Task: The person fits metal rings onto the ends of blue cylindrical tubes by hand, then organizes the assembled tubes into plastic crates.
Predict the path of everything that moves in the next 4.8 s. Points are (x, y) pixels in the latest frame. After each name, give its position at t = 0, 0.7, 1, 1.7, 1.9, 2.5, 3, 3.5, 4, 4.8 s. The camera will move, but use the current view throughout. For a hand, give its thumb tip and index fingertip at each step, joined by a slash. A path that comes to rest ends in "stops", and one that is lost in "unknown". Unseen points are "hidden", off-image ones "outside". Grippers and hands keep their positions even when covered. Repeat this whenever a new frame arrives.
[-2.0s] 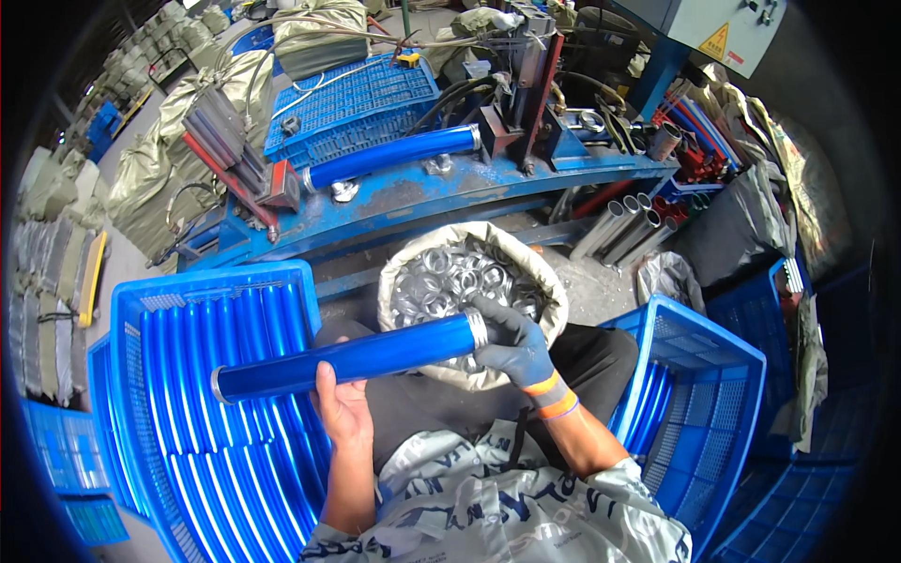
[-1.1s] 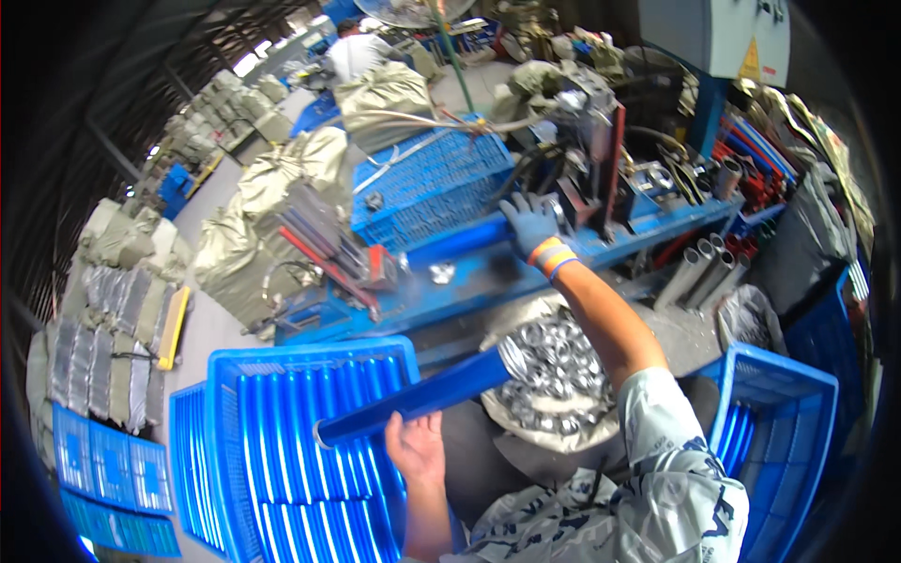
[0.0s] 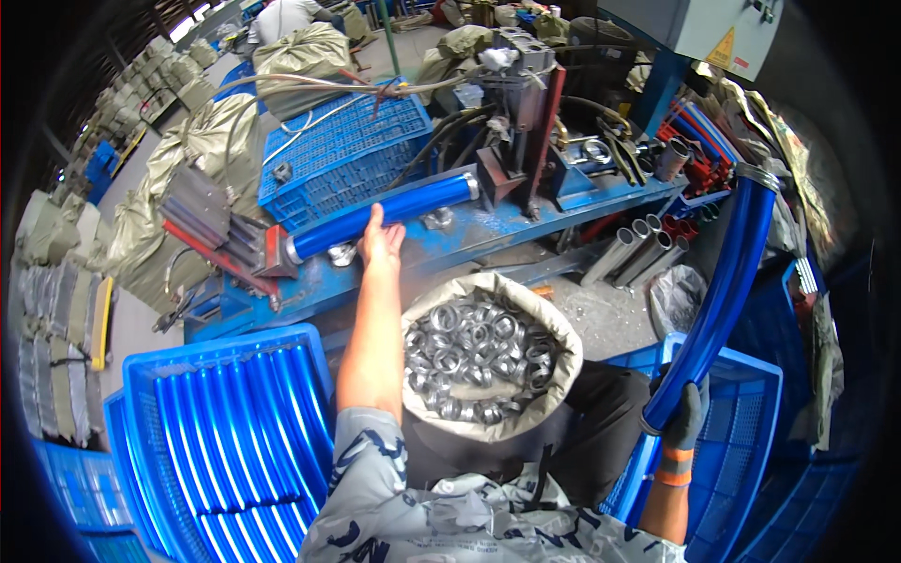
blue tube with metal end rings: (724, 296) (740, 470) (703, 445) (696, 429) hidden hidden hidden hidden hidden hidden
blue tube: hidden hidden hidden hidden hidden hidden (273, 444) (395, 410) (423, 446) (370, 403)
silver metal ring: hidden hidden hidden hidden hidden hidden hidden hidden (524, 399) (365, 310)
left hand: (380, 205)/(385, 217) (419, 231)/(435, 234) (679, 458)/(690, 443) (687, 445)/(692, 442) (680, 448)/(683, 441) (330, 425)/(301, 421) (295, 438)/(270, 432) (387, 459)/(361, 419) (403, 477)/(393, 439) (397, 458)/(367, 424)
right hand: (692, 387)/(687, 360) (697, 491)/(719, 482) (686, 488)/(708, 479) (686, 432)/(696, 428) (705, 379)/(712, 370) (524, 370)/(522, 339) (529, 373)/(527, 363) (517, 379)/(510, 365) (527, 422)/(522, 384) (497, 384)/(493, 362)

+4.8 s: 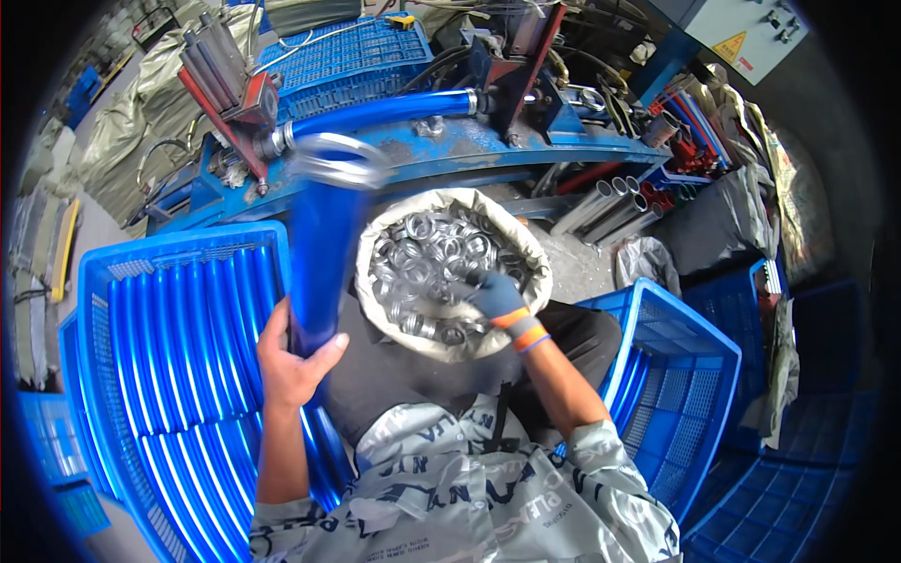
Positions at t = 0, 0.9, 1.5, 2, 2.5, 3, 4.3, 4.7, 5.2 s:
blue tube with metal end rings: (383, 108) (383, 108) (383, 108) (379, 111) (611, 25) (697, 186) (655, 400) (652, 393) (645, 394)
blue tube: (322, 267) (344, 322) (327, 301) (289, 277) (376, 150) (381, 116) (378, 99) stops
silver metal ring: (338, 160) (203, 347) (195, 329) (184, 322) (255, 167) (284, 135) hidden hidden hidden
silver metal ring: hidden (475, 294) (448, 277) (394, 242) (495, 132) (473, 100) hidden hidden hidden
left hand: (342, 337)/(315, 294) (307, 328)/(311, 307) (296, 314)/(308, 291) (249, 302)/(275, 278) (365, 147)/(362, 146) (376, 101)/(378, 116) (645, 390)/(652, 385) (640, 386)/(645, 383) (635, 386)/(640, 383)
right hand: (460, 291)/(459, 268) (480, 313)/(478, 288) (459, 300)/(452, 256) (416, 100)/(411, 83) (554, 103)/(584, 64) (640, 259)/(655, 232) (646, 425)/(662, 417) (647, 401)/(662, 395) (649, 394)/(658, 391)

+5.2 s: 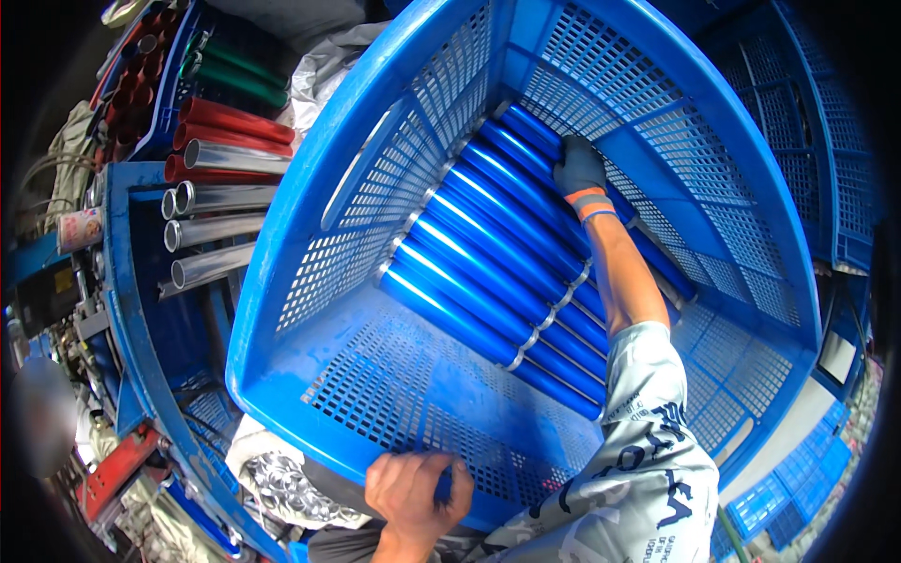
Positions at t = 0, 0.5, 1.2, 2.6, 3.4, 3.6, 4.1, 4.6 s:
left hand: (452, 464)/(446, 462) (451, 464)/(445, 465) (452, 469)/(443, 470) outside outside outside outside outside
right hand: (563, 158)/(564, 138) (544, 154)/(546, 130) (484, 175)/(516, 135) (337, 513)/(296, 511) (315, 484)/(310, 479) (312, 506)/(305, 495) outside outside

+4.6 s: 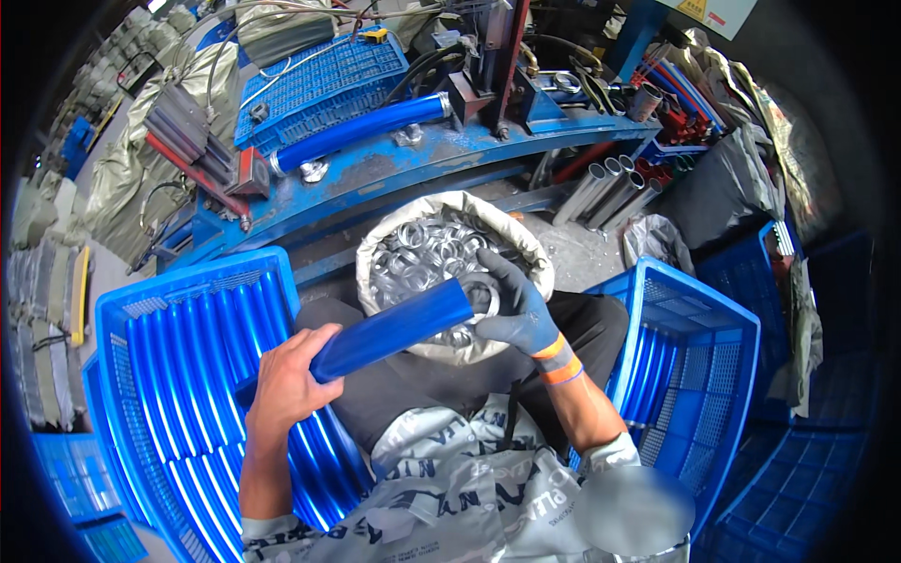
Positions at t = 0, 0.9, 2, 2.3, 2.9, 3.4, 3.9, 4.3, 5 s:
blue tube: (359, 129) (359, 129) (359, 129) (359, 129) (359, 129) (316, 94) (667, 176) (654, 159) (702, 468)
blue tube: (366, 342) (367, 342) (343, 337) (334, 328) (289, 301) (301, 275) (354, 127) (356, 130) (368, 120)
silver metal ring: (479, 297) (462, 298) (212, 369) (209, 366) (197, 356) (199, 322) (260, 164) (266, 165) hidden
silver metal ring: hidden hidden (466, 308) (454, 293) (379, 253) (404, 237) (444, 101) (444, 105) hidden
left hand: (339, 377)/(338, 330) (342, 372)/(341, 329) (310, 351)/(311, 328) (311, 340)/(311, 317) (248, 329)/(271, 303) (284, 290)/(294, 276) (353, 111)/(356, 131) (345, 124)/(348, 134) (581, 349)/(587, 333)
right hand: (479, 336)/(477, 258) (474, 299)/(463, 268) (473, 328)/(469, 280) (459, 314)/(457, 275) (383, 134)/(386, 110) (411, 116)/(407, 74) (605, 258)/(608, 232) (599, 250)/(608, 223) (657, 500)/(678, 496)

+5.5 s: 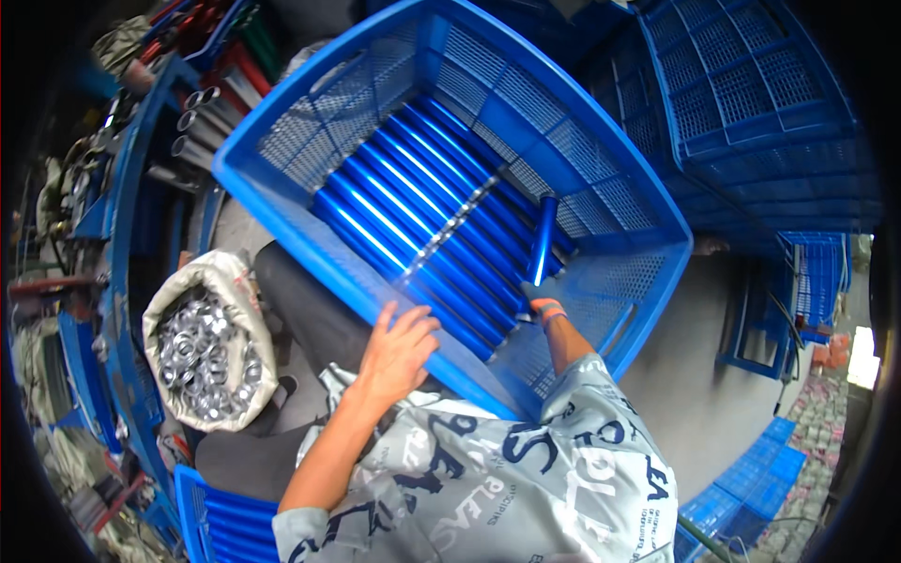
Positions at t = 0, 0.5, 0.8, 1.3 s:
blue tube: (542, 246) (549, 276) (507, 274) (450, 313)
left hand: (423, 363)/(437, 348) (420, 360)/(433, 343) (416, 365)/(428, 347) (407, 363)/(417, 347)
right hand: (526, 287)/(544, 284) (531, 279)/(536, 288) (505, 319)/(525, 304) (480, 345)/(486, 322)

